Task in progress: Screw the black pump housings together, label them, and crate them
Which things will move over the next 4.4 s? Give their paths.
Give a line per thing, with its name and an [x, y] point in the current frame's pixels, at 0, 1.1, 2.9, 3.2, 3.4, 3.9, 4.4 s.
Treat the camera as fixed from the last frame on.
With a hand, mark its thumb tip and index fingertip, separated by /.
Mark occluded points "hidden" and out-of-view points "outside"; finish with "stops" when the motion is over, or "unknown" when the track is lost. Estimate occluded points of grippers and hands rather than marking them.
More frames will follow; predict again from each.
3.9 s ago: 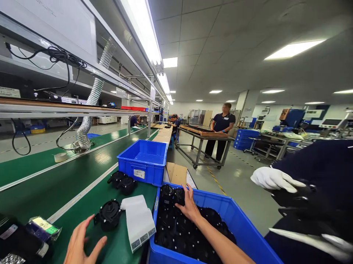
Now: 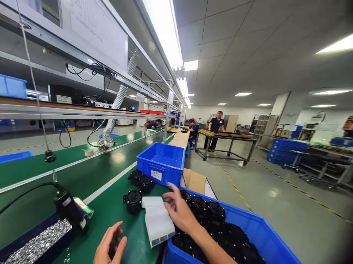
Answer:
black pump housing: [134, 201] [116, 239] [237, 220] [234, 219] stops
white label strip: [158, 219] [158, 219] [158, 219] [158, 219] [154, 214] [151, 212] [149, 213]
right hand: [169, 202]/[170, 183] [124, 237]/[129, 250] [239, 230]/[239, 215] [237, 218]/[240, 205] [196, 215]/[192, 209] [158, 229]/[154, 220] [157, 219]/[159, 222]

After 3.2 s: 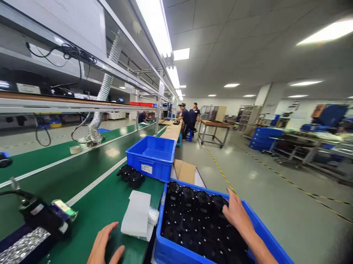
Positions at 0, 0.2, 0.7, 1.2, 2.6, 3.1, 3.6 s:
black pump housing: [136, 179] [136, 179] [136, 179] [136, 179] [133, 179] [101, 262] [98, 250]
white label strip: [138, 215] [140, 210] [136, 209] [132, 210] [116, 234] stops
left hand: [118, 244]/[117, 225] [128, 218]/[126, 208] [130, 216]/[131, 212] [134, 218]/[137, 222] [116, 231]/[118, 216] outside/[85, 241] [94, 259]/[85, 241]
right hand: [221, 203]/[223, 190] [182, 205]/[179, 201] [145, 224]/[141, 216] [145, 213]/[146, 217] [133, 173]/[133, 157] [88, 232]/[105, 185] [95, 256]/[111, 214]

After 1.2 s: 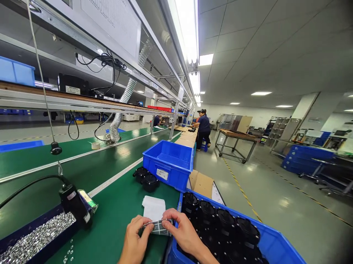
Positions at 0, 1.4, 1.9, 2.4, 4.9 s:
black pump housing: [151, 183] [148, 182] [119, 259] [114, 246] [193, 216]
white label strip: [155, 215] [147, 234] stops
left hand: [152, 223]/[154, 228] [134, 232]/[136, 217] [117, 263]/[109, 235] [113, 255]/[107, 234] unknown
right hand: [163, 221]/[164, 225] [150, 175]/[152, 160] [115, 227]/[130, 184] [119, 252]/[131, 213] [194, 215]/[195, 197]

